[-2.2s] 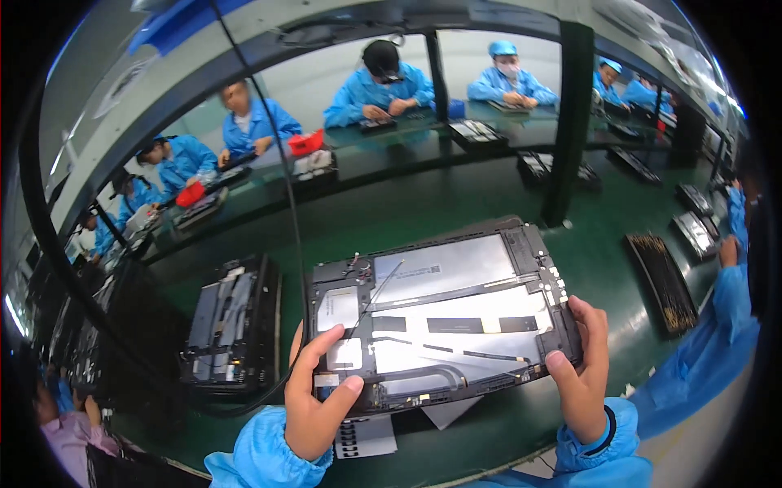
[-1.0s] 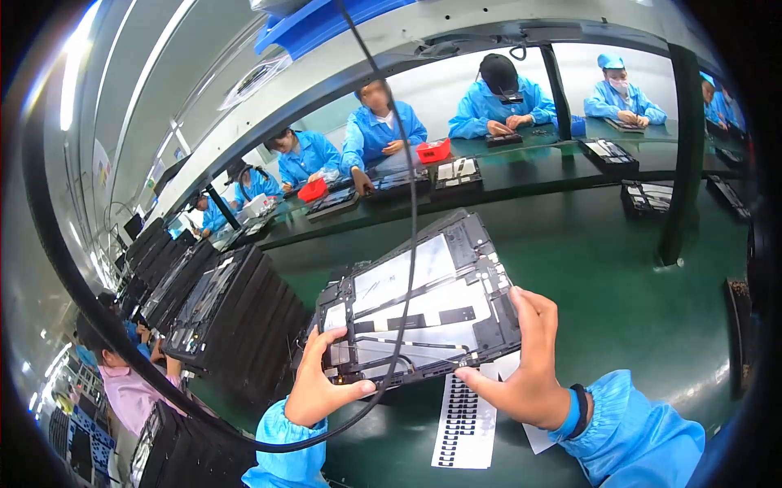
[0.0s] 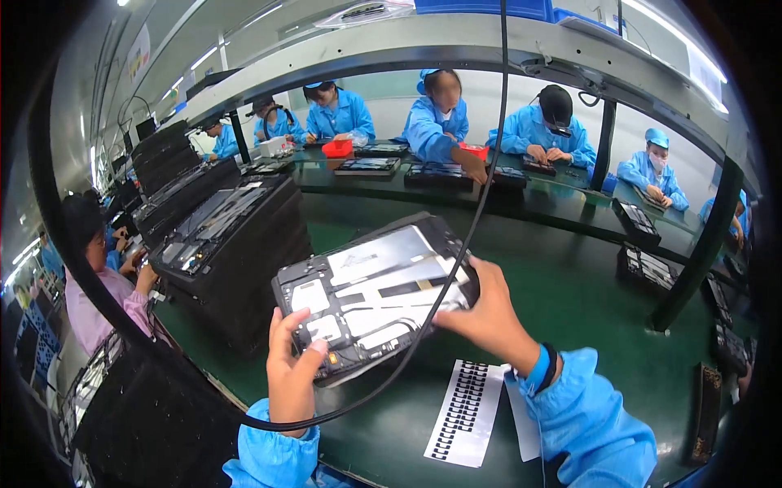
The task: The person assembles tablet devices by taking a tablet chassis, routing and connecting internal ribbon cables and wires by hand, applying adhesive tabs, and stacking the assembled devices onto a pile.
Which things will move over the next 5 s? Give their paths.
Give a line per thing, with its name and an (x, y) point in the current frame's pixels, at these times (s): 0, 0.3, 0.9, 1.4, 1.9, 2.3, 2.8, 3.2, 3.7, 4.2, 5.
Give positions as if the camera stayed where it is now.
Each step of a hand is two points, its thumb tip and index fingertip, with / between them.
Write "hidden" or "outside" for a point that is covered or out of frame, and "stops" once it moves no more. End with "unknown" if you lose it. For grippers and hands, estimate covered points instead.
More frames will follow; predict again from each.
open tablet chassis on foam pad: (373, 296) (367, 273) (365, 282) stops
stack of tablets and foam pads: (356, 357) (356, 357) (356, 357) (356, 357) (407, 314) (404, 317) (396, 318) (402, 306) stops
open tablet chassis on foam pad: (648, 267) (648, 267) (648, 267) (648, 267) (648, 267) (648, 267) (648, 267) (648, 267) (648, 267) (648, 267) (570, 252)
white sheet of black adhesive tabs: (466, 412) (466, 412) (466, 412) (466, 412) (466, 412) (466, 412) (466, 412) (466, 412) (486, 414) (471, 429) (471, 429)
blank white backing sheet: (525, 421) (525, 421) hidden hidden hidden hidden hidden (548, 425) (521, 419) stops
left hand: (322, 343)/(309, 310) (344, 340)/(320, 317) (312, 322)/(296, 298) (327, 266)/(331, 247) (308, 262)/(345, 267) (301, 261)/(344, 267) (289, 270)/(327, 276) (362, 457)/(371, 435) (458, 458)/(474, 416) (537, 286)/(533, 257) (548, 254)/(523, 226)
right hand: (432, 318)/(473, 259) (423, 219)/(440, 208) (428, 227)/(439, 222) (399, 240)/(429, 231) (417, 258)/(419, 260) (411, 260)/(415, 261) (425, 265)/(423, 272) (556, 451)/(553, 419) (515, 437)/(526, 405) (608, 289)/(616, 272) (617, 266)/(620, 270)

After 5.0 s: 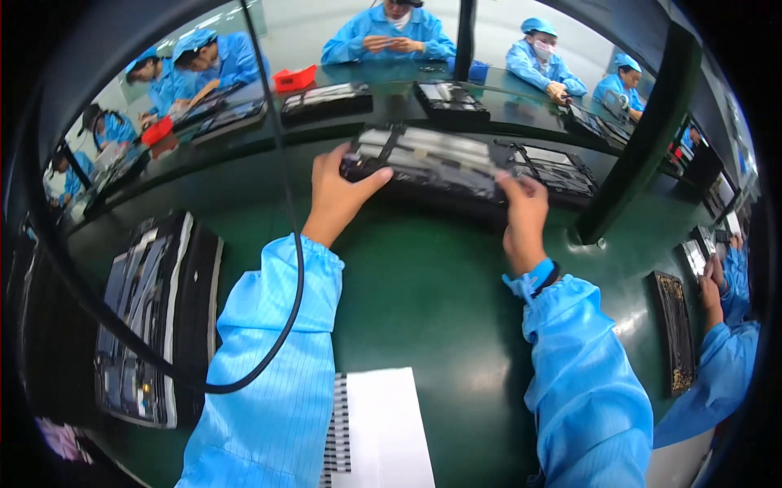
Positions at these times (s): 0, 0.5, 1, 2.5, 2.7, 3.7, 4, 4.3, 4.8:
open tablet chassis on foam pad: (425, 165) (498, 288) (458, 392) (471, 381) (468, 380) (463, 379) (462, 380) (463, 379) (463, 371)
white sheet of black adhesive tabs: (357, 433) (357, 433) (372, 449) (335, 418) stops
left hand: (390, 175)/(348, 146) (360, 418)/(348, 350) (348, 452)/(349, 423) outside/(446, 480) outside/(445, 481) outside/(462, 477) outside/(459, 481) outside/(459, 477) outside/(465, 472)
right hand: (508, 169)/(514, 172) (615, 294)/(592, 280) (511, 394)/(516, 381) (499, 462)/(503, 460) (497, 464)/(501, 460) (500, 460)/(503, 452) (501, 460)/(501, 455) (497, 462)/(499, 450) (503, 465)/(503, 455)

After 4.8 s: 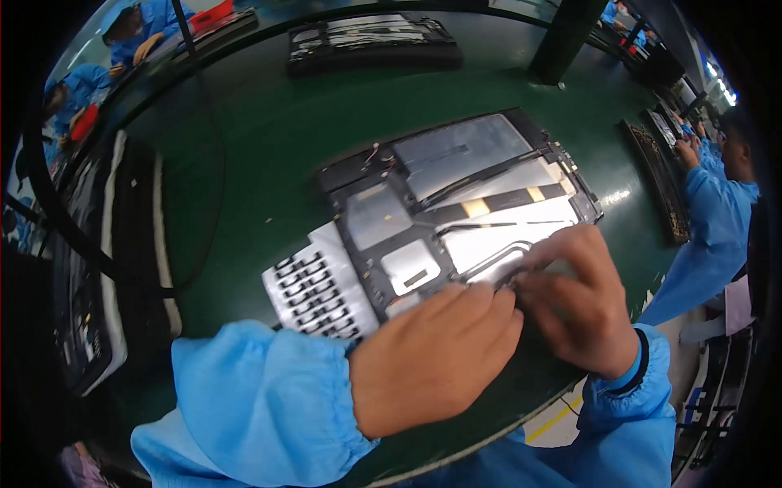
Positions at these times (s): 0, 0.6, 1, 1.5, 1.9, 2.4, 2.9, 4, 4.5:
open tablet chassis on foam pad: (455, 210) (467, 213) (467, 213) (464, 206) (477, 192) (497, 185) (499, 178) (509, 181) (562, 205)
white sheet of black adhesive tabs: (320, 290) (336, 335) (343, 328) (390, 376) stops
left hand: (475, 359)/(501, 322) (345, 384)/(367, 364) (339, 389)/(362, 366) (505, 320)/(535, 292) (517, 314)/(537, 288) (553, 298)/(560, 272) (557, 286)/(566, 259) (511, 256)/(547, 186) (501, 186)/(467, 164)
right hand: (540, 306)/(538, 287) (385, 424)/(392, 424) (401, 448)/(415, 447) (579, 258)/(581, 256) (582, 263)/(583, 259) (588, 257)/(592, 248) (577, 262)/(583, 246) (594, 261)/(608, 239) (600, 249)/(624, 191)

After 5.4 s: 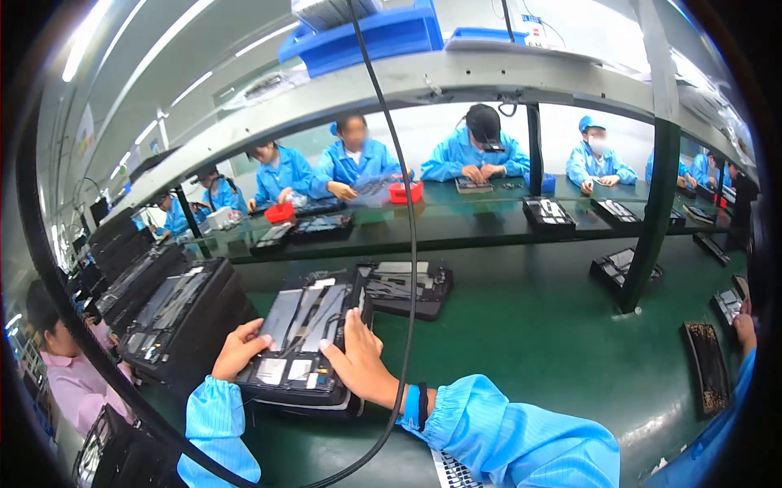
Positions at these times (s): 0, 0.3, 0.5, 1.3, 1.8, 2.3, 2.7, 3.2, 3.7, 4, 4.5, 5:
open tablet chassis on foam pad: (406, 285) (406, 285) (398, 283) (445, 295) (480, 262) (568, 406) (527, 414) (527, 414) (527, 414) (527, 414) (555, 412) (552, 415)
white sheet of black adhesive tabs: (455, 471) (455, 471) (455, 471) (455, 471) (455, 471) (480, 455) (463, 465) (464, 468) (470, 474) (474, 466) (463, 444) (463, 444)
left hand: (266, 337)/(263, 318) (255, 337)/(262, 324) (230, 360)/(231, 347) (410, 294)/(387, 287) (414, 284)/(401, 276) (468, 482)/(477, 444) (453, 484)/(460, 451) (454, 473)/(462, 440) (453, 472)/(464, 439) (446, 470)/(467, 440) outside/(529, 485) outside/(530, 485)
right hand: (324, 343)/(353, 311) (402, 311)/(408, 296) (396, 316)/(403, 299) (489, 288)/(505, 287) (544, 256)/(540, 261) (651, 377)/(642, 374) (599, 408)/(600, 400) (486, 427)/(488, 424) (479, 428)/(484, 426) (584, 441)/(585, 439) (567, 480)/(572, 474) (565, 478)/(571, 472)

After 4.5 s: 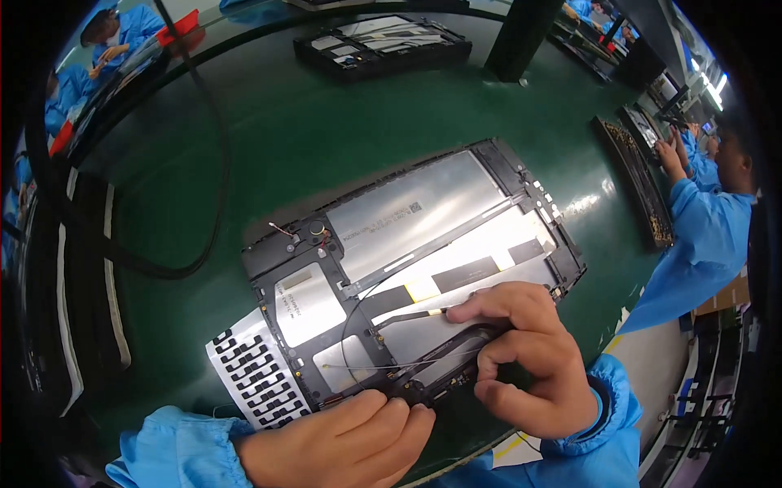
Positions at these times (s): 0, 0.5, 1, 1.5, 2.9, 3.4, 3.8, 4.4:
open tablet chassis on foam pad: (413, 271) (410, 273) (410, 274) (409, 274) (409, 270) (409, 270) (417, 262) (424, 257)
white sheet of black adhesive tabs: (259, 372) (259, 372) (259, 372) (259, 372) (279, 396) (265, 398) (270, 419) (270, 419)
left hand: (382, 452)/(419, 423) (393, 448)/(419, 424) (440, 433)/(447, 407) (439, 435)/(445, 408) (301, 458)/(315, 440) (351, 478)/(368, 463) (462, 398)/(490, 369) (520, 387)/(530, 352)
right hand: (489, 391)/(496, 379) (484, 386)/(492, 376) (498, 382)/(504, 367) (487, 386)/(487, 372) outside (564, 354)/(572, 349) (555, 324)/(558, 321) (551, 326)/(555, 318)

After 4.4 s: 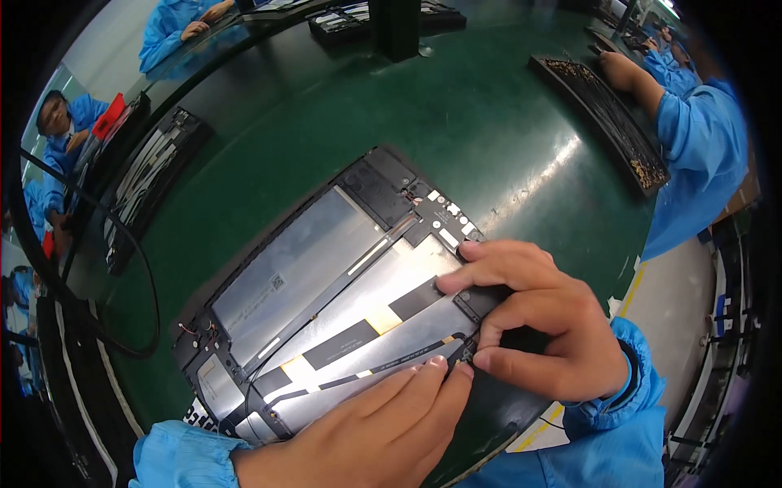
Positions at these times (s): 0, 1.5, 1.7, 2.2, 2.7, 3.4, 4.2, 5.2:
open tablet chassis on foam pad: (336, 305) (315, 324) (244, 331) hidden hidden hidden hidden hidden
open tablet chassis on foam pad: (149, 181) (149, 181) (149, 181) (149, 181) (149, 181) (98, 232) (400, 195) (363, 276)
white sheet of black adhesive tabs: (202, 417) (202, 417) (202, 417) (202, 417) (202, 417) (202, 417) (202, 417) (235, 472)
left hand: (448, 440)/(458, 401) (311, 444)/(209, 356) (293, 459)/(166, 404) unknown
right hand: (492, 361)/(494, 353) (453, 254)/(469, 225) (462, 204)/(467, 198) (32, 214)/(46, 217) (45, 270)/(53, 267) (130, 155)/(135, 161) (561, 121)/(526, 105) (226, 391)/(239, 386)

